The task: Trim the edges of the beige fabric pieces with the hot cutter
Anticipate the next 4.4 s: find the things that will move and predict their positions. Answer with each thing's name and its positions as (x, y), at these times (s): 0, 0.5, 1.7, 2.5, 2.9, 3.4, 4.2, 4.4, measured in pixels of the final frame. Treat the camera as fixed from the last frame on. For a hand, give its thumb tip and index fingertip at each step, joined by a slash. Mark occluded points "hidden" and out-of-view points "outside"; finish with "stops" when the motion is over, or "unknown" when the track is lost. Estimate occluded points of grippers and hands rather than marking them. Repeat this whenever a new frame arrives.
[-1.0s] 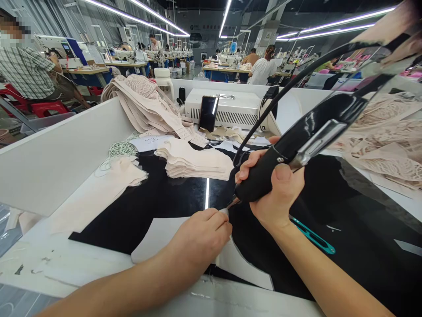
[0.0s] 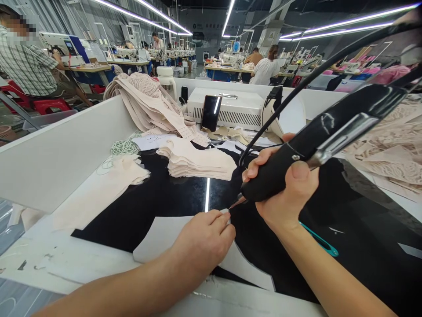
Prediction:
black handheld hot cutter: (316, 144) (311, 146) (314, 138) outside outside outside outside outside
beige fabric piece: (208, 247) (209, 247) (207, 245) (184, 228) stops
left hand: (221, 227)/(226, 233) (222, 228)/(227, 234) (219, 226)/(225, 230) (252, 263)/(244, 252) (257, 266)/(245, 253) (250, 262)/(241, 251) (237, 254)/(229, 251) (231, 253)/(227, 253)
right hand: (288, 158)/(281, 151) (276, 158)/(276, 152) (267, 159)/(277, 147) (377, 223)/(385, 186) (359, 221)/(373, 183) (345, 213)/(361, 184) (363, 239)/(376, 201) (357, 235)/(373, 199)

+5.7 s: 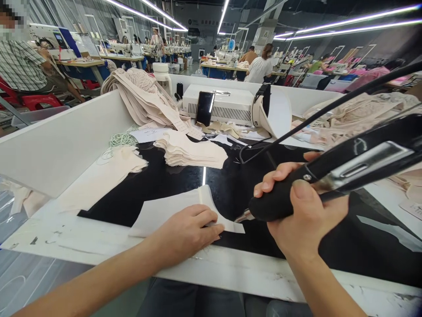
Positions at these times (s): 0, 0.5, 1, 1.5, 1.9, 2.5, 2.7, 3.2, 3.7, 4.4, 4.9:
black handheld hot cutter: (340, 170) (347, 169) (344, 173) (358, 178) (353, 180) (318, 151) (312, 150) (299, 153) (268, 149) (262, 160) (263, 163)
beige fabric piece: (181, 210) (182, 210) (181, 210) (181, 210) (181, 209) (199, 214) (194, 225) (182, 227) (175, 226) (177, 228) (177, 229)
left hand: (218, 233)/(221, 230) (220, 232)/(221, 229) (219, 232)/(221, 229) (220, 232)/(221, 229) (219, 232)/(222, 228) (198, 221)/(198, 227) (201, 211)/(202, 214) (204, 219)/(217, 203) (198, 218)/(208, 203) (199, 220)/(215, 200) (198, 228)/(218, 198)
right hand: (282, 176)/(303, 165) (285, 175)/(308, 160) (285, 180)/(300, 169) (290, 186)/(308, 165) (287, 186)/(308, 169) (279, 153)/(290, 151) (277, 150)/(283, 148) (269, 157)/(266, 157) (239, 154)/(244, 152) (225, 165)/(237, 157) (230, 172)/(233, 161)

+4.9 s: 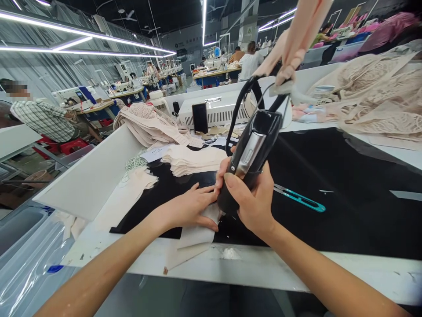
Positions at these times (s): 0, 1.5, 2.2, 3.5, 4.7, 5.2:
black handheld hot cutter: (251, 158) (270, 154) (262, 163) (227, 137) (242, 141) (241, 144)
beige fabric piece: (196, 236) (203, 230) (206, 233) stops
left hand: (216, 232)/(230, 199) (198, 206)/(203, 208) (199, 211)/(206, 211) (197, 213)/(206, 214) (210, 216)/(212, 219) (207, 219)/(213, 217)
right hand: (221, 173)/(227, 161) (230, 170)/(251, 151) (236, 173)/(255, 148) (199, 153)/(217, 146) (211, 156)/(229, 146) (209, 159)/(227, 150)

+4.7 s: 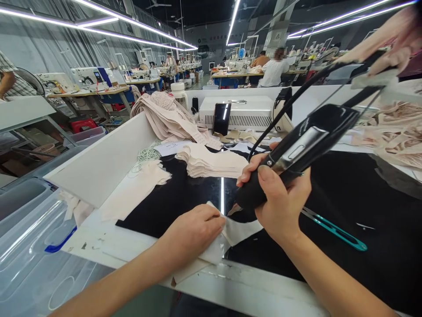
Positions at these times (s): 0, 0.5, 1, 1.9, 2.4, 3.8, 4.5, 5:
black handheld hot cutter: (297, 153) (294, 157) (312, 157) (347, 166) (330, 167) (303, 161) (327, 157) hidden
beige fabric piece: (214, 245) (214, 246) (213, 244) (211, 224) (210, 224) (211, 224) (210, 221) (211, 220)
left hand: (222, 225)/(222, 228) (218, 227)/(224, 227) (218, 226)/(222, 228) (230, 237)/(235, 241) (225, 236)/(237, 233) (235, 236)/(238, 232) (236, 236)/(236, 232) unknown
right hand: (254, 165)/(269, 155) (251, 167)/(266, 160) (263, 167)/(279, 162) (287, 177)/(302, 168) (277, 175)/(292, 166) (259, 172)/(274, 165) (273, 170)/(286, 165) unknown

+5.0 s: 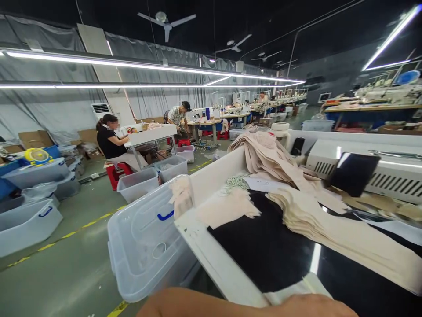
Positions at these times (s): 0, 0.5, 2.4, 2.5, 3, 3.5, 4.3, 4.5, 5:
beige fabric piece: (316, 302) (312, 301) outside outside (336, 314) (334, 233) (331, 224) (333, 223) (316, 212)

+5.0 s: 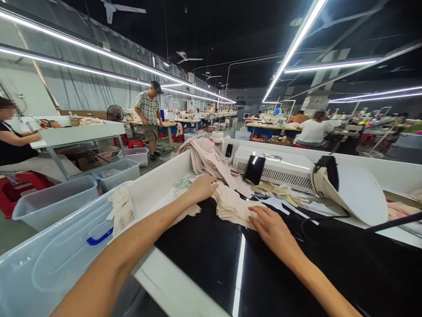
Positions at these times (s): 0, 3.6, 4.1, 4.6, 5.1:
beige fabric piece: (235, 202) (247, 209) stops
beige fabric piece: hidden (253, 299) (238, 262) (241, 265) (239, 262)
left hand: (220, 189)/(216, 183) (250, 291)/(236, 284) (230, 246)/(236, 251) (241, 273)/(248, 270) (240, 273)/(247, 270)
right hand: (250, 215)/(245, 210) (279, 267)/(286, 278) (259, 246)/(261, 252) (291, 268)/(281, 259) unknown

